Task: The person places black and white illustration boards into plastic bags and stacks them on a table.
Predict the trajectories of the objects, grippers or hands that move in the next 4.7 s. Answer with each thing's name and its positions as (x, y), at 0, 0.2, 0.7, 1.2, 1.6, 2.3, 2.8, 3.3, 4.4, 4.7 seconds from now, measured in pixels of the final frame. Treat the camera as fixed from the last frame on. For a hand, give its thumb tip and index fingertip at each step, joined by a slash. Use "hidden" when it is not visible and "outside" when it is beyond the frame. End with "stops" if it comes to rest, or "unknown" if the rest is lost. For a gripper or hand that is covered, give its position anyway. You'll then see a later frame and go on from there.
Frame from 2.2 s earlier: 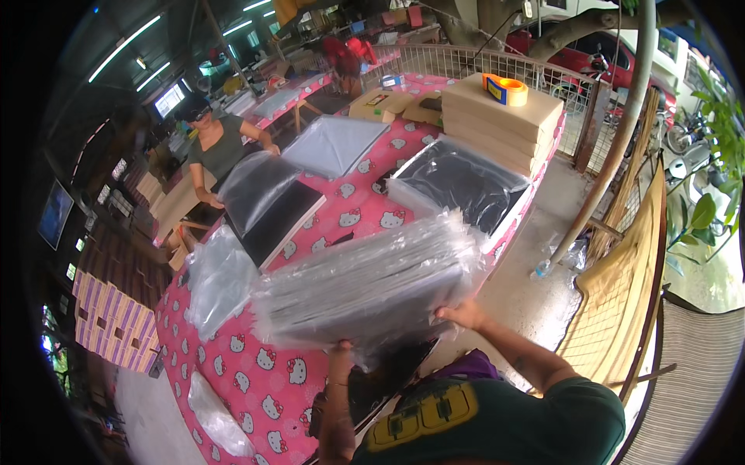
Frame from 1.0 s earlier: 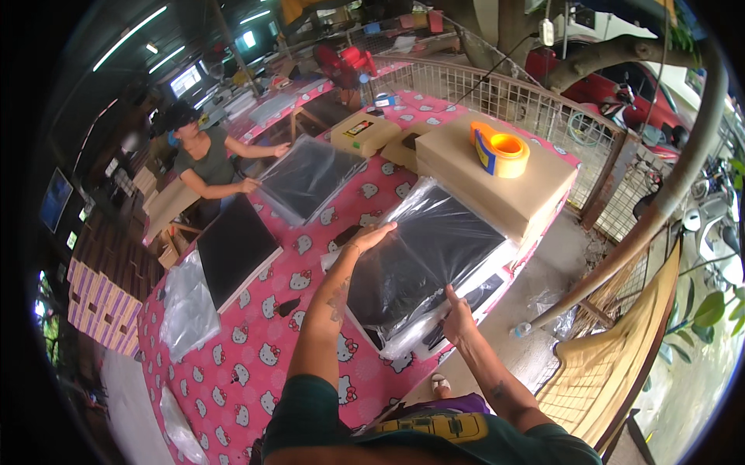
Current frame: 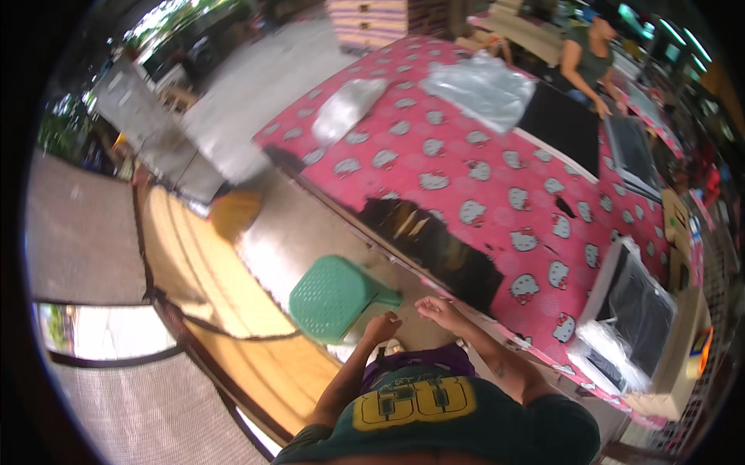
green plastic stool: (332, 299) (332, 299) (340, 308) (424, 294) (422, 305) (422, 305) (422, 305) hidden hidden hidden
crumpled clear plastic bag: (347, 108) (347, 108) (347, 108) (347, 108) (347, 108) (344, 83) (336, 40) (361, 41) (358, 32) (386, 24)
left hand: (400, 321)/(396, 319) (341, 344)/(338, 346) (352, 388)/(350, 390) (330, 373)/(331, 375) (297, 336)/(299, 338) (245, 251)/(247, 254) (223, 196)/(223, 200) (239, 158)/(238, 160) (355, 19)/(358, 17) (379, 13)/(381, 11)
right hand: (423, 309)/(420, 307) (382, 304)/(384, 308) (356, 296)/(361, 303) (427, 290)/(444, 277) (314, 186)/(319, 166) (351, 69)/(349, 61) (327, 15)/(340, 5) (360, 14)/(368, 10) (359, 24)/(368, 26) (383, 16)/(388, 19)

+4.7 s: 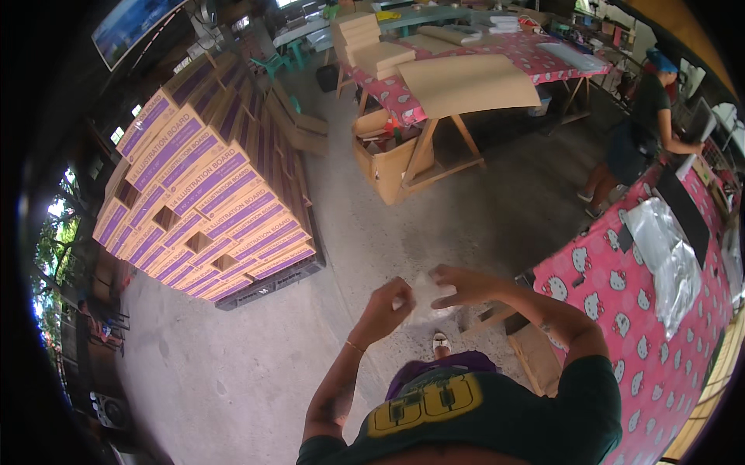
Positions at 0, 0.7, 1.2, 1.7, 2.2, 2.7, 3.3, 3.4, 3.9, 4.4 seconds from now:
crumpled clear plastic bag: (428, 298) (375, 112) (383, 44) (398, 65) (349, 42) hidden hidden hidden hidden hidden
left hand: (414, 304)/(406, 295) (319, 177)/(318, 177) (312, 181)/(312, 184) (300, 171)/(301, 174) (297, 106)/(298, 109) (305, 106)/(306, 108) (302, 85)/(303, 87) (295, 76)/(295, 79) (284, 80)/(284, 83) (277, 65)/(278, 66)
right hand: (436, 303)/(435, 291) (387, 91)/(390, 91) (392, 38)/(391, 37) (408, 60)/(416, 61) (352, 26)/(357, 24) (311, 36)/(311, 36) (301, 37)/(301, 38) (297, 36)/(296, 37) stops

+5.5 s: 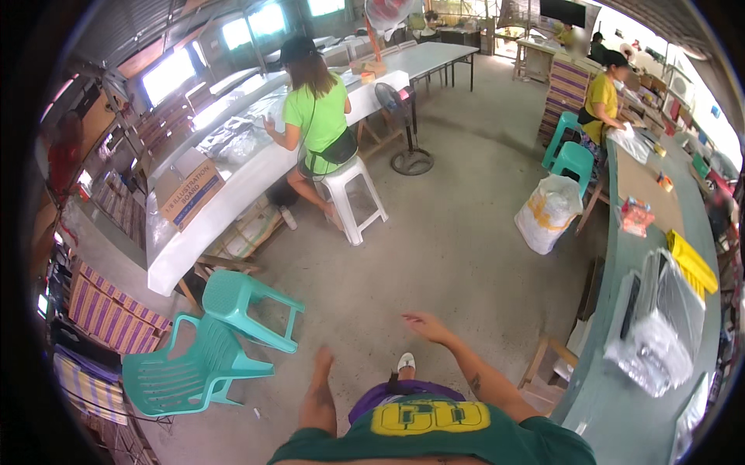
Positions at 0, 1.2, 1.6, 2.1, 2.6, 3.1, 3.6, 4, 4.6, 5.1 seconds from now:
left hand: (336, 355)/(332, 352) (433, 187)/(430, 191) (442, 133)/(441, 137) (474, 120)/(473, 123) (483, 85)/(484, 88) (485, 79)/(486, 81) (481, 67)/(480, 69) (489, 63)/(489, 64) (485, 55)/(485, 57) (495, 51)/(495, 51)
right hand: (411, 326)/(406, 318) (495, 167)/(494, 169) (521, 167)/(521, 169) (510, 55)/(513, 54) (521, 101)/(521, 102) (518, 75)/(518, 76) (515, 76)/(515, 76) (512, 69)/(512, 69) (515, 31)/(516, 31) (519, 41)/(519, 42)

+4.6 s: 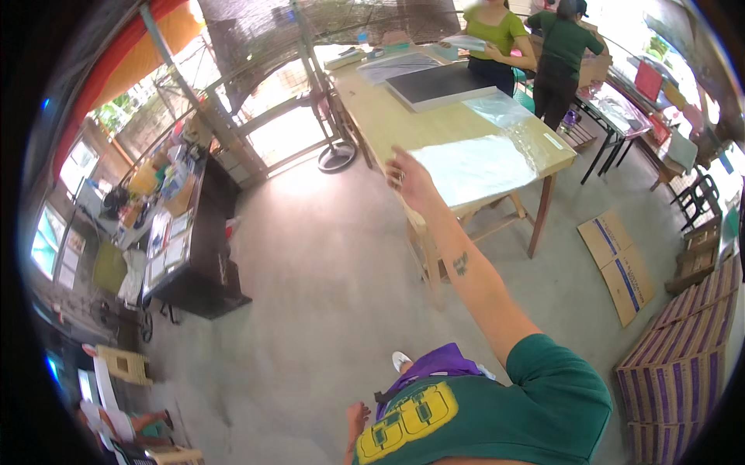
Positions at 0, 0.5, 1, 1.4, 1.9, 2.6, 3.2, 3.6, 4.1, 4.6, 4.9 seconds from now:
left hand: (361, 403)/(364, 404) (322, 281)/(324, 286) (341, 154)/(342, 156) (373, 124)/(376, 123) (388, 124)/(393, 120) stops
right hand: (397, 163)/(391, 155) (379, 160)/(378, 159) (395, 136)/(400, 136) (398, 138)/(403, 140) (401, 126)/(408, 127) (402, 122)/(414, 125) (407, 125)/(413, 123) (406, 125)/(412, 124) (408, 126)/(413, 125) (456, 129)/(464, 135) (494, 134)/(502, 145)

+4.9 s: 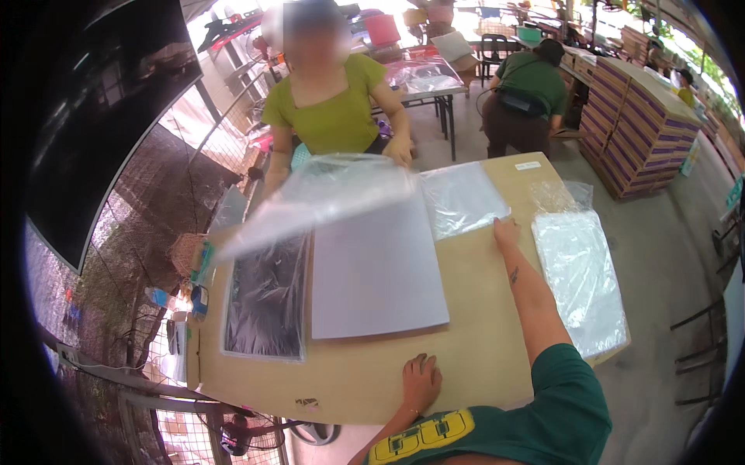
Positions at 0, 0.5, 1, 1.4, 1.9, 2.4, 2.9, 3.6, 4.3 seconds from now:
bunch of clear plastic sleeves: (463, 200) (463, 200) (451, 202) (451, 201) (449, 202) (450, 201) (453, 200) (537, 215) (586, 353)
white illustration board: (376, 262) (376, 262) (376, 262) (376, 262) (376, 262) (376, 262) (376, 262) (376, 262) (371, 276)
left hand: (435, 373)/(431, 361) (435, 373)/(431, 361) (435, 374)/(431, 361) (436, 374)/(431, 360) (435, 374)/(431, 360) (434, 374)/(430, 362) (434, 374)/(430, 362) (434, 373)/(429, 361) (443, 333)/(447, 320)
right hand: (490, 221)/(504, 221) (487, 217)/(495, 214) (481, 216)/(485, 211) (479, 212)/(480, 204) (472, 208)/(476, 203) (478, 198)/(484, 196) (483, 177)/(489, 175) (633, 174)/(633, 175) (633, 331)/(638, 318)

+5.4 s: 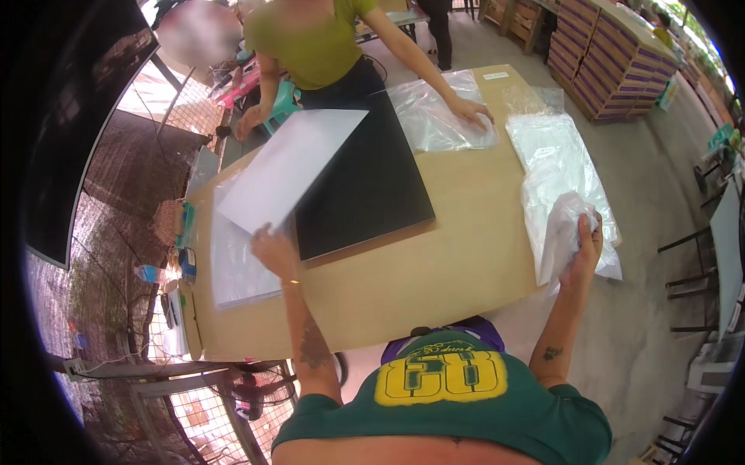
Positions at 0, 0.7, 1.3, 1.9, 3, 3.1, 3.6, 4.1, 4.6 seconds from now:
bunch of clear plastic sleeves: (565, 230) (569, 241) (568, 235) (569, 269) (569, 269) (569, 269) hidden hidden hidden
white illustration board: (289, 170) (386, 258) stops
stack of black illustration boards: (363, 184) (374, 181) (369, 176) (394, 222) (461, 277) (475, 278) (564, 305) (595, 299) (619, 294)
left hand: (283, 225)/(276, 219) (426, 221)/(431, 211) (428, 217)/(430, 202) (456, 293)/(466, 278) (381, 275)/(386, 280) (394, 280)/(399, 284) (487, 305)/(483, 301) (521, 314)/(515, 307) (541, 314)/(536, 307)
right hand: (584, 217)/(584, 205) (583, 218)/(583, 212) (566, 209)/(565, 201) (463, 231)/(450, 244) (530, 307)/(517, 307) (546, 313)/(534, 310) (627, 347)/(618, 336) (655, 351)/(653, 329) (666, 359)/(663, 336)

